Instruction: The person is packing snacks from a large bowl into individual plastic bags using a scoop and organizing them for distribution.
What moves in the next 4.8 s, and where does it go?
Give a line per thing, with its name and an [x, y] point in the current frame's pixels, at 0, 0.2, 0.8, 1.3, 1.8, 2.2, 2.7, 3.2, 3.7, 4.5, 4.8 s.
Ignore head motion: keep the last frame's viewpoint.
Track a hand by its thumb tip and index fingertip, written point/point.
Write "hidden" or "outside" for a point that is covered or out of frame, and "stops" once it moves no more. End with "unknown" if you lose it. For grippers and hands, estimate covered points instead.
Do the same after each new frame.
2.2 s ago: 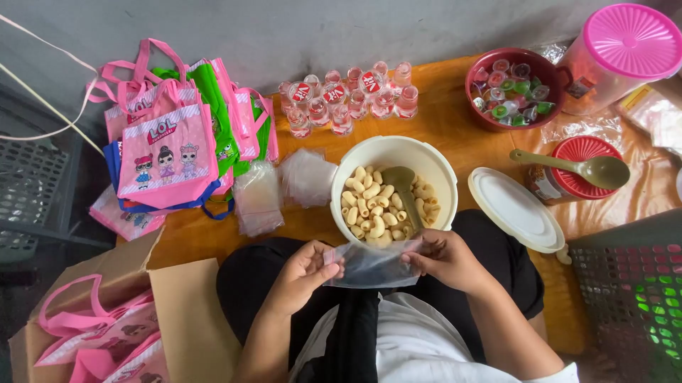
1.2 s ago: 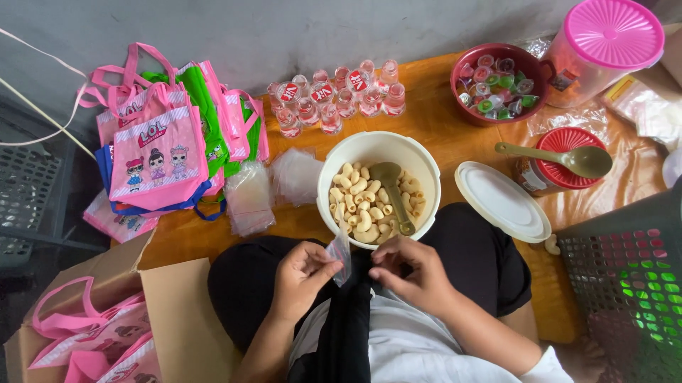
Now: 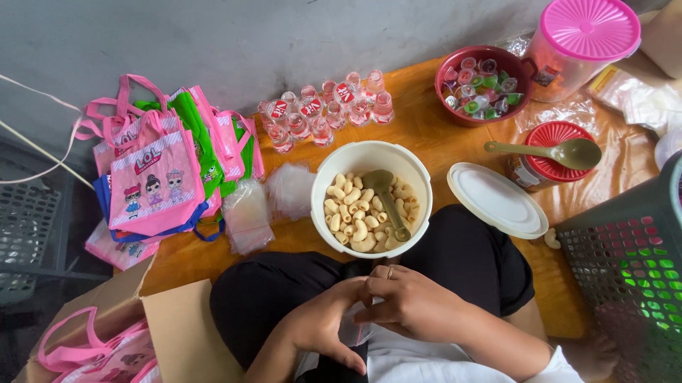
small clear zip bag: [355, 324] [358, 320] [354, 300] [307, 261] [325, 195] [324, 195] [330, 195] [330, 195] [334, 198] [340, 196] [329, 191]
olive green plastic scoop: [385, 197] [385, 197] [385, 197] [385, 197] [380, 170] [378, 181] [426, 196] [431, 188] [432, 186] [385, 165] [373, 176]
left hand: [363, 370]/[382, 300] [366, 349]/[391, 282] [366, 331]/[372, 272] [316, 271]/[308, 217] [340, 199]/[309, 170] [341, 198]/[314, 168] [347, 202]/[320, 170] [346, 202]/[320, 170] [353, 205]/[325, 169] [359, 206]/[330, 171] [340, 196]/[318, 169]
right hand: [361, 321]/[352, 322] [360, 309]/[347, 307] [363, 326]/[374, 321] [404, 224]/[388, 222] [386, 184]/[379, 174] [377, 191]/[379, 183] [447, 180]/[434, 186] [473, 178]/[458, 178] [478, 176]/[463, 177] [393, 184]/[392, 177] [375, 194]/[370, 187]

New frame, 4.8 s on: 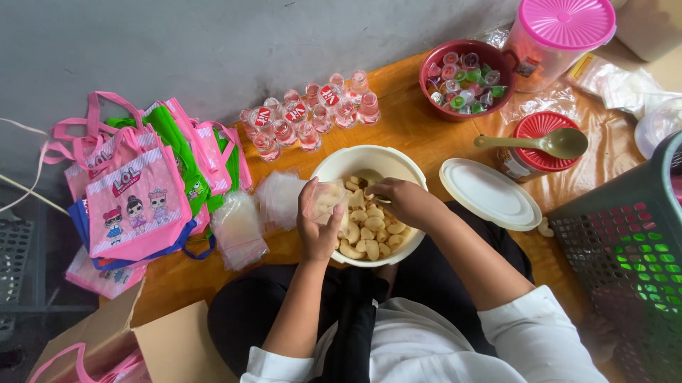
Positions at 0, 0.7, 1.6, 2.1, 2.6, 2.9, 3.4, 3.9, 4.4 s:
small clear zip bag: [327, 202] [331, 203] [336, 204] [339, 202] [339, 203] [341, 204] [338, 204] stops
olive green plastic scoop: [372, 183] [413, 191] [431, 180] [433, 184] [431, 182] [436, 174] [407, 176] [380, 178] [425, 190]
left hand: [340, 207]/[313, 180] [351, 212]/[316, 178] [358, 214]/[322, 176] [360, 214]/[327, 177] [359, 215]/[327, 178] [362, 217]/[328, 178] [357, 212]/[327, 179] [341, 203]/[320, 181] [349, 209]/[324, 179]
right hand: [375, 201]/[369, 194] [436, 175]/[422, 179] [477, 173]/[459, 174] [477, 174]/[459, 177] [480, 174]/[462, 176] [493, 172]/[473, 173] [415, 198]/[407, 192] [370, 184]/[372, 185] [454, 169]/[437, 178]

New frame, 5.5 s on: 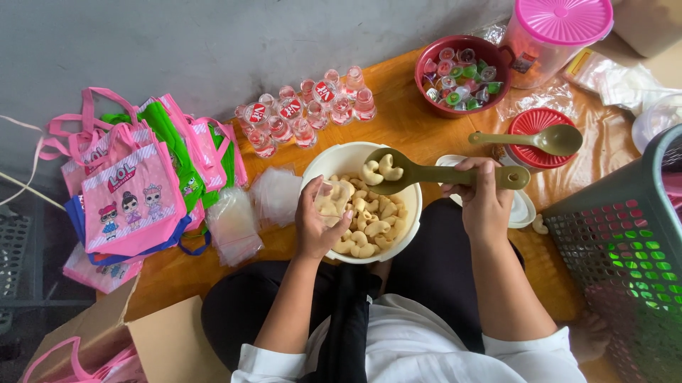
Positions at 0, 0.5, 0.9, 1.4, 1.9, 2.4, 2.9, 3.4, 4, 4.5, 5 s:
olive green plastic scoop: [426, 173] [382, 173] [379, 183] [417, 202] [420, 194] [392, 189] [388, 171] [373, 186] [415, 202] [412, 197] [369, 212]
left hand: [350, 212]/[320, 175] [343, 206]/[320, 179] [334, 201]/[318, 181] [331, 201]/[315, 180] [343, 210]/[311, 176] [352, 212]/[319, 176] [348, 211]/[319, 177] [331, 197]/[329, 182] [342, 205]/[313, 176] [334, 201]/[315, 181] [333, 202]/[310, 178]
right hand: [492, 164]/[462, 169] [388, 187]/[384, 182] [370, 190]/[384, 197] [447, 174]/[428, 190] [455, 179]/[441, 188] [397, 209]/[400, 191] [391, 174]/[392, 177] [363, 189]/[377, 192] [440, 178]/[426, 190] [438, 176]/[425, 188] [375, 202]/[372, 206]

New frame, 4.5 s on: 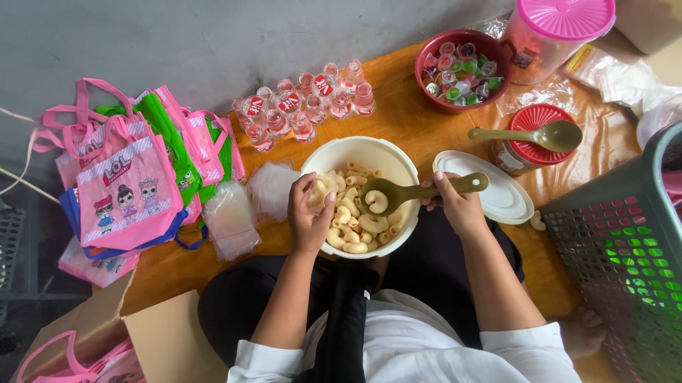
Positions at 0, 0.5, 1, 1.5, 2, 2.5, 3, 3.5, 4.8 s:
small clear zip bag: [319, 196] [319, 194] [308, 193] [328, 196] [327, 199] [328, 201] [325, 200] [333, 193] [344, 191]
olive green plastic scoop: [411, 193] [367, 208] [396, 200] [371, 183] [359, 198] [357, 205] [389, 184] [385, 221] [385, 221]
left hand: [333, 196]/[314, 176] [332, 197]/[308, 173] [318, 193]/[296, 174] [350, 204]/[316, 172] [348, 203]/[318, 171] [350, 204]/[322, 171] [340, 194]/[333, 187] [322, 208]/[322, 177] [366, 212]/[337, 172]
right hand: [438, 172]/[424, 184] [374, 197]/[371, 201] [425, 181]/[413, 191] [386, 193]/[382, 192] [376, 232]/[368, 222] [369, 233]/[362, 226] [387, 211]/[385, 199] [336, 212]/[343, 179] [354, 190]/[350, 166]

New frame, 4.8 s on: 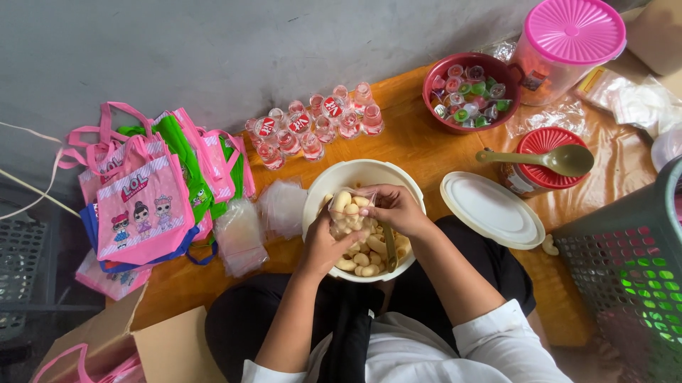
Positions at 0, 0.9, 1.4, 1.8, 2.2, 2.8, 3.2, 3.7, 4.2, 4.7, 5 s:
small clear zip bag: [347, 214] [349, 222] [353, 227] [349, 218] [350, 221] [349, 222] [354, 226] stops
left hand: [369, 235]/[341, 195] [345, 211]/[348, 193] [342, 210]/[348, 210] [343, 206]/[345, 199] [343, 209]/[341, 203] [338, 205]/[336, 203] [345, 208]/[344, 205] [346, 210]/[342, 204] [345, 213]/[344, 212] [346, 215]/[343, 210] [341, 212]/[342, 208]
right hand: [358, 213]/[354, 189] [355, 205]/[345, 204] [358, 204]/[352, 208] [352, 217]/[354, 205] [357, 205]/[358, 199] [362, 206]/[362, 200] [359, 210]/[363, 205] [356, 213]/[359, 206] [353, 217]/[353, 213] [353, 215]/[355, 212] [353, 214]/[358, 208]

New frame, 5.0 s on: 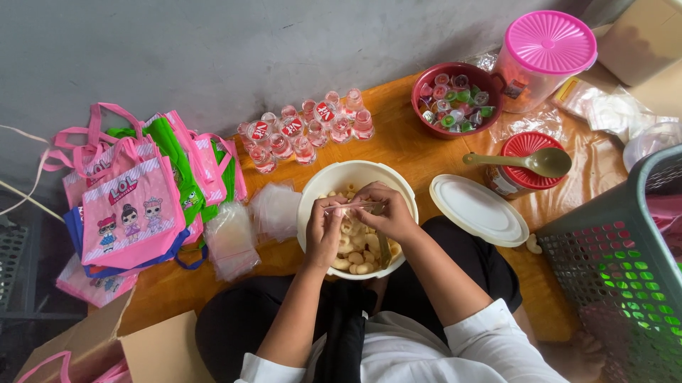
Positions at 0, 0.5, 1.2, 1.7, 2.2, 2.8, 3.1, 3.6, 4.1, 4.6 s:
small clear zip bag: [350, 227] [347, 227] [350, 232] [351, 234] [349, 235] [340, 239] [331, 242] [262, 243] [284, 243] [330, 227]
large white bowl of snacks: [357, 219] [357, 219] [357, 219] [357, 219] [357, 219] [357, 219] [357, 219] [357, 219] [397, 179] [397, 167]
round white lid: [478, 211] [478, 211] [478, 211] [478, 211] [478, 211] [478, 211] [478, 211] [478, 211] [478, 211] [490, 188]
left hand: [338, 209]/[340, 205] [333, 207]/[337, 204] [338, 207]/[340, 205] [340, 208]/[342, 207] [339, 209]/[338, 212] [322, 210]/[325, 214] [303, 212]/[304, 215] [216, 224]/[225, 221] [255, 225]/[262, 228] [317, 200]/[316, 202]
right hand: [351, 211]/[355, 205] [348, 207]/[349, 205] [348, 207]/[350, 207] [347, 208]/[351, 208] [346, 208]/[350, 208] [348, 205]/[349, 203] [347, 206]/[352, 206] [395, 185]/[414, 164] [436, 152]/[441, 145] [457, 211]/[468, 215]

